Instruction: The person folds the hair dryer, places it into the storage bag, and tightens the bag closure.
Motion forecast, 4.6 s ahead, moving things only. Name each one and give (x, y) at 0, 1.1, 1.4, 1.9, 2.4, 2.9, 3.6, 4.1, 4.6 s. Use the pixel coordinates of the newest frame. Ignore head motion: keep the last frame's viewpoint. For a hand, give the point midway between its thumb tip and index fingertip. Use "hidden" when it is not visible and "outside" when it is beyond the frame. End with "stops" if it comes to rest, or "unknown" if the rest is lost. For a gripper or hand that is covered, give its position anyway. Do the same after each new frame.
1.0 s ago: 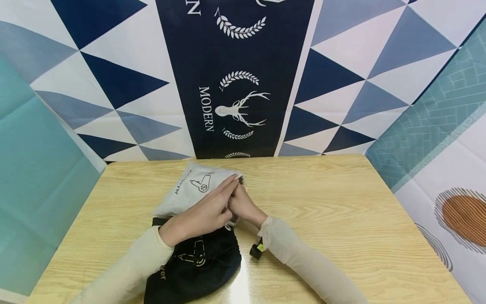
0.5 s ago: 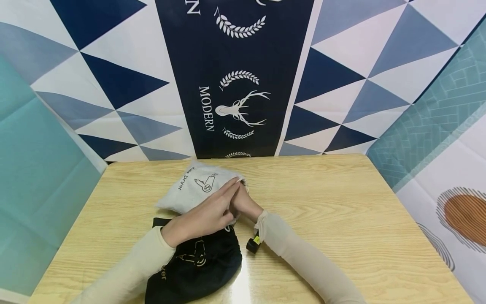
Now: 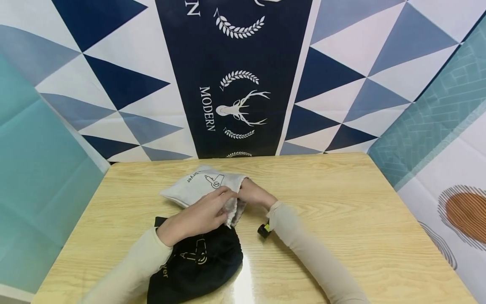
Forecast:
left hand: (241, 204) (242, 217) (242, 209) (241, 195) (240, 203) (242, 205) (229, 212) (245, 215) (245, 224)
right hand: (234, 189) (261, 190) (262, 188) (263, 183) (263, 183) (263, 183) (263, 180) (260, 169) (255, 163)

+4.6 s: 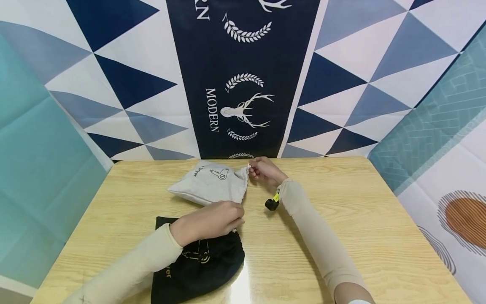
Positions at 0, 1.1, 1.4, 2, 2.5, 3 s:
left hand: (248, 223) (254, 235) (262, 234) (276, 250) (277, 266) (267, 240)
right hand: (257, 165) (256, 154) (256, 151) (251, 149) (248, 148) (251, 159)

